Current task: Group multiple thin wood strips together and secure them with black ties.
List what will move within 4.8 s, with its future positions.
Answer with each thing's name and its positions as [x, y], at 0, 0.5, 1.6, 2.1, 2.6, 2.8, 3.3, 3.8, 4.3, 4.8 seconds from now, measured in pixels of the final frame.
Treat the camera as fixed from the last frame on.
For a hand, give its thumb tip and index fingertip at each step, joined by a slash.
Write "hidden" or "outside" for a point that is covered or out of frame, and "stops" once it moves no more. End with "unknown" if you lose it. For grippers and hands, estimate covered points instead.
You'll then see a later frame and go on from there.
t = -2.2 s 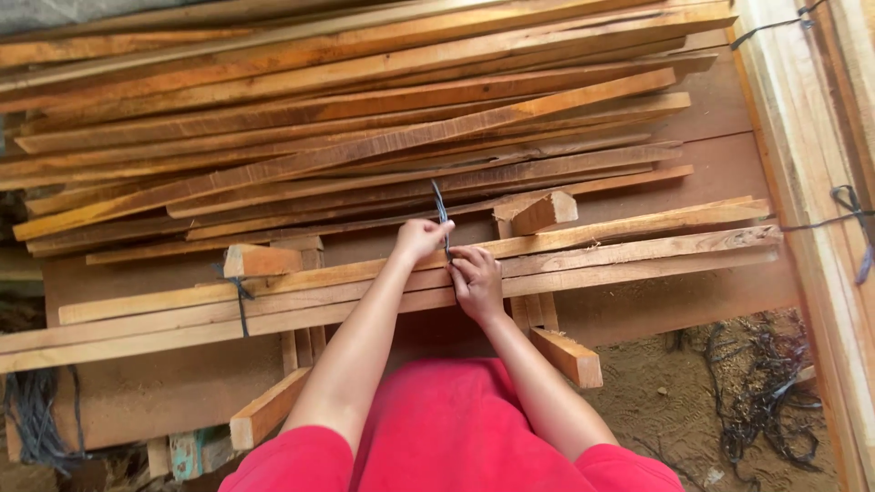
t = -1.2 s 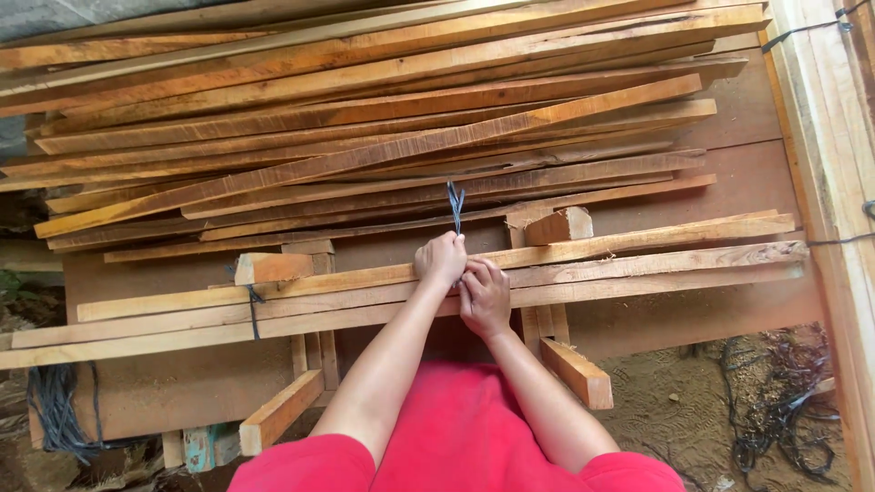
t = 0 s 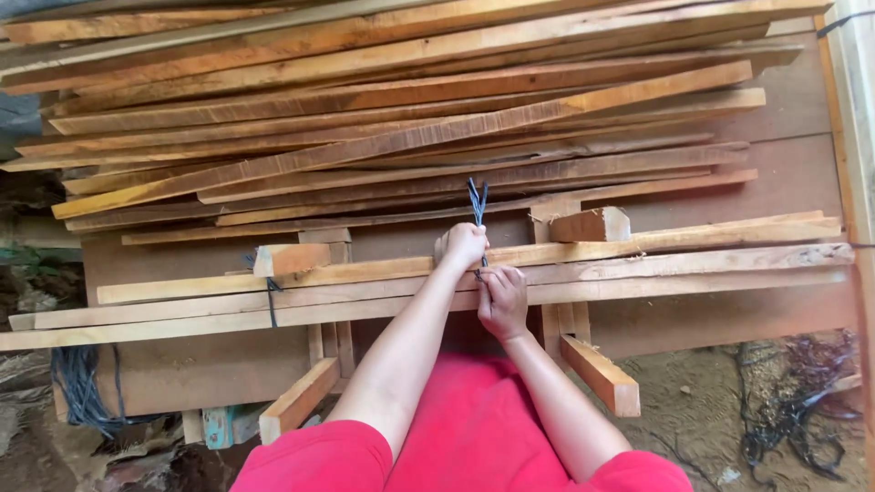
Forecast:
left hand: [484, 234]/[489, 247] [483, 250]/[482, 249] [474, 224]/[468, 236] [479, 228]/[496, 225] [468, 246]/[479, 244] [478, 250]/[487, 238] [479, 247]/[480, 242] stops
right hand: [478, 283]/[476, 284] [489, 237]/[479, 252] [480, 235]/[490, 234] [484, 242]/[477, 247] [482, 243]/[479, 244] [483, 240]/[481, 243] [478, 255]/[476, 253] [483, 252]/[475, 243] [488, 253]/[486, 251] [470, 264]/[487, 263]

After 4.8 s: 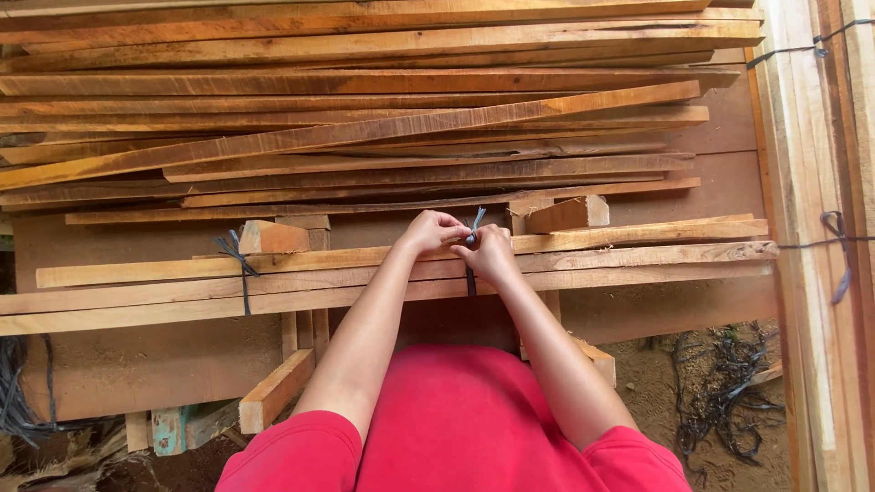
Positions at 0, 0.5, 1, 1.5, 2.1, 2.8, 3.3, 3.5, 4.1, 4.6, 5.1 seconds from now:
bundle of thin wood strips: [416, 272] [416, 272] [416, 272] [416, 272] [416, 272] [391, 268] [387, 302] [397, 346] [409, 406] [400, 380] [398, 341]
black tie: [470, 242] [467, 245] [466, 246] [465, 238] [468, 228] [474, 272] [477, 283] hidden hidden hidden hidden
left hand: [468, 236]/[465, 233] [463, 241]/[464, 231] [467, 219]/[465, 227] [464, 211]/[462, 212] [454, 199]/[450, 202] [389, 261]/[376, 240] [397, 269]/[378, 247] [400, 305]/[382, 280] [406, 303]/[379, 275] [398, 290]/[387, 291] [351, 340]/[347, 343]
right hand: [457, 251]/[473, 250] [470, 240]/[475, 236] [471, 233]/[481, 236] [468, 255]/[474, 264] [474, 248]/[477, 259] [414, 274]/[432, 248] [421, 279]/[436, 242] [427, 302]/[441, 255] [430, 334]/[445, 285] [426, 331]/[441, 286] [453, 330]/[449, 276]

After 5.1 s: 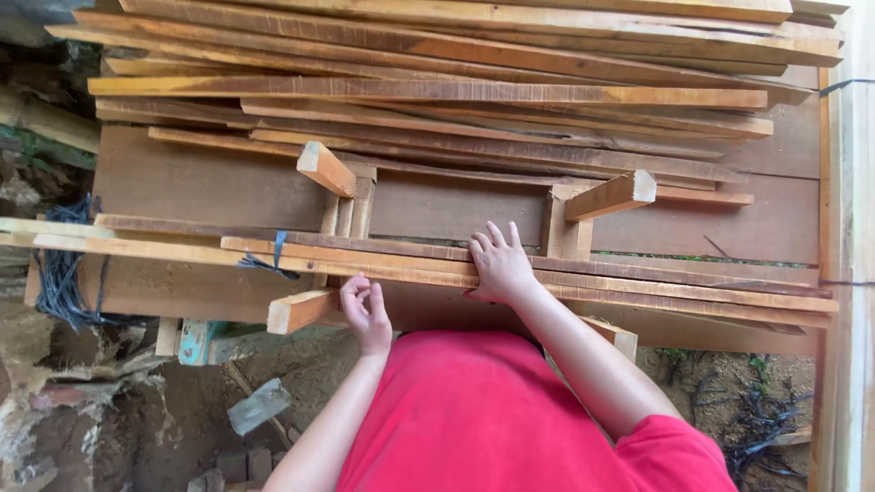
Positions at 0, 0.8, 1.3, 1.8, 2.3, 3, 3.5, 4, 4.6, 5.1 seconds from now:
bundle of thin wood strips: [431, 265] [434, 272] [435, 274] [428, 268] [415, 261] [409, 266] [426, 262] [436, 272] [429, 264] [425, 268]
black tie: hidden hidden hidden [507, 289] [511, 285] [518, 279] [517, 288] [536, 289] [511, 280] [507, 287]
left hand: [376, 286]/[371, 289] [382, 259]/[376, 269] [385, 263]/[388, 268] [398, 250]/[420, 266] [390, 240]/[405, 283] [386, 239]/[380, 276] [423, 248]/[432, 280] [417, 254]/[429, 281] [345, 250]/[373, 275] [317, 255]/[346, 263]
right hand: [472, 299]/[477, 247] [482, 299]/[485, 257] [474, 298]/[486, 264] [433, 243]/[458, 257] [418, 272]/[438, 260] [420, 293]/[427, 255] [441, 255]/[469, 273] [484, 302]/[481, 261] [500, 277]/[521, 250] [525, 307]/[524, 265]

